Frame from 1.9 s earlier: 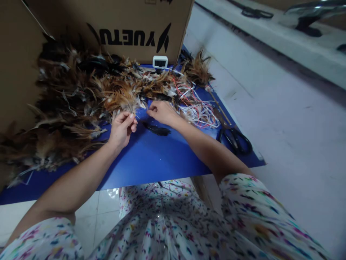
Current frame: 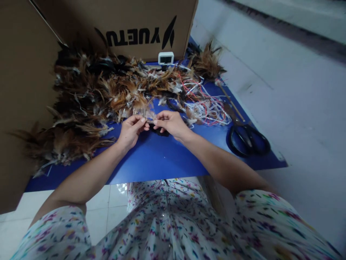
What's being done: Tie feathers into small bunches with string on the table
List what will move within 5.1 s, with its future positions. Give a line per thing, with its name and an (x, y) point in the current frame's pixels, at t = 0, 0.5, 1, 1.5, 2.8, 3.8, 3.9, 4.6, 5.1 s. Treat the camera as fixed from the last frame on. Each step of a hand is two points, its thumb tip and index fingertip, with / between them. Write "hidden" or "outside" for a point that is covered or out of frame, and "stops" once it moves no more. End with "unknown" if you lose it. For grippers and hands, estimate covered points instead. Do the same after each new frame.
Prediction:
small bunch of brown feathers: (145, 113) (145, 112) (145, 112) (151, 115) (152, 115) (146, 111) (146, 111) (147, 112) (150, 114)
left hand: (148, 120)/(144, 121) (150, 120)/(144, 121) (150, 121)/(145, 122) (152, 124)/(148, 125) (154, 125)/(150, 127) (149, 120)/(145, 123) (149, 120)/(145, 123) (150, 120)/(147, 123) (153, 123)/(149, 126)
right hand: (153, 122)/(155, 120) (161, 116)/(159, 115) (158, 119)/(157, 119) (150, 114)/(159, 117) (151, 122)/(158, 123) (169, 116)/(166, 117) (169, 114)/(167, 116) (156, 117)/(160, 115) (152, 119)/(154, 118)

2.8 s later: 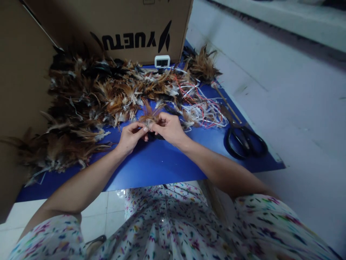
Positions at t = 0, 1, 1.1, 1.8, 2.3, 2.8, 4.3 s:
small bunch of brown feathers: (149, 119) (142, 115) (142, 115) (143, 116) stops
left hand: (150, 129)/(147, 130) (145, 124)/(141, 127) (145, 124)/(142, 127) (146, 125)/(143, 127) (149, 127)/(146, 129) stops
right hand: (148, 126)/(155, 127) (166, 119)/(164, 120) (166, 117)/(164, 119) (153, 121)/(156, 119) (149, 123)/(150, 122) (148, 124)/(149, 124) (150, 118)/(154, 117)

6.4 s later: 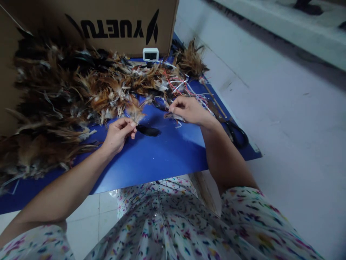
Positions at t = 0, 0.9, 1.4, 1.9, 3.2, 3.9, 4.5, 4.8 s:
small bunch of brown feathers: (136, 113) (139, 110) (149, 111) (140, 110) (146, 113) (156, 127) (147, 114) (149, 122)
left hand: (139, 124)/(134, 126) (144, 122)/(136, 124) (154, 124)/(146, 126) (145, 121)/(139, 124) (149, 124)/(145, 127) (147, 129)/(149, 133) (147, 124)/(143, 125) (149, 128)/(147, 133)
right hand: (171, 110)/(171, 112) (157, 118)/(152, 117) (158, 119)/(153, 119) (159, 118)/(154, 117) (152, 123)/(152, 124) (143, 121)/(145, 122) (148, 125)/(153, 126) (147, 129)/(149, 132)

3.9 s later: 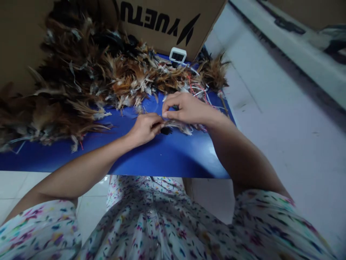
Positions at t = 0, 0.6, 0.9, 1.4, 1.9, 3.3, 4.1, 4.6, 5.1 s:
small bunch of brown feathers: (173, 125) (169, 109) (168, 118) (175, 126) (169, 108) (171, 112) (168, 115) (165, 124) (166, 123)
left hand: (163, 125)/(163, 128) (169, 119)/(162, 120) (166, 123)/(162, 128) (169, 127)/(165, 130) (168, 119)/(161, 120) (160, 118)/(160, 121) (167, 117)/(162, 121) (170, 120)/(163, 119) (170, 121)/(160, 117)
right hand: (162, 116)/(164, 117) (167, 121)/(170, 123) (164, 124)/(165, 127) (164, 122)/(167, 120) (161, 120)/(167, 120) (167, 119)/(171, 120) (162, 122)/(166, 123) (164, 120)/(166, 122) (168, 119)/(168, 121)

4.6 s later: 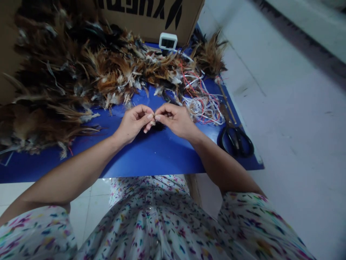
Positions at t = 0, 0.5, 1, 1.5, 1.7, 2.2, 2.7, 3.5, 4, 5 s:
small bunch of brown feathers: (154, 121) (154, 119) (156, 124) (155, 131) (155, 132) (155, 130) (155, 123) (155, 121) (156, 122) (155, 118)
left hand: (158, 115)/(152, 115) (157, 117)/(149, 113) (157, 123)/(150, 114) (158, 128)/(153, 115) (158, 128)/(153, 116) (158, 125)/(152, 115) (157, 120)/(152, 115) stops
right hand: (153, 116)/(156, 118) (154, 115)/(157, 117) (154, 120)/(156, 122) (151, 127)/(153, 119) (150, 128)/(149, 121) (152, 126)/(157, 124) (152, 119)/(157, 120) (151, 116)/(158, 118) stops

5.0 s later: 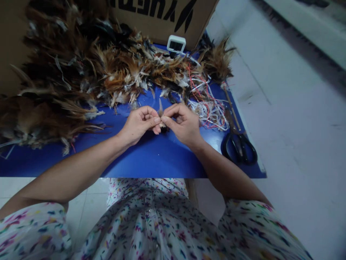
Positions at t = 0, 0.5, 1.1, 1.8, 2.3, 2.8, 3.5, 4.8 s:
small bunch of brown feathers: (162, 119) (161, 118) (161, 119) (159, 121) (162, 123) (163, 126) (163, 125) (164, 128)
left hand: (166, 119)/(156, 119) (165, 120)/(155, 117) (165, 122)/(154, 117) (164, 119)/(152, 116) (159, 120)/(154, 119) stops
right hand: (160, 117)/(165, 119) (160, 120)/(166, 119) (165, 120)/(162, 116) (163, 121)/(161, 121) (162, 118)/(163, 115) (158, 120)/(165, 114) (161, 119)/(172, 112) (161, 119)/(172, 112)

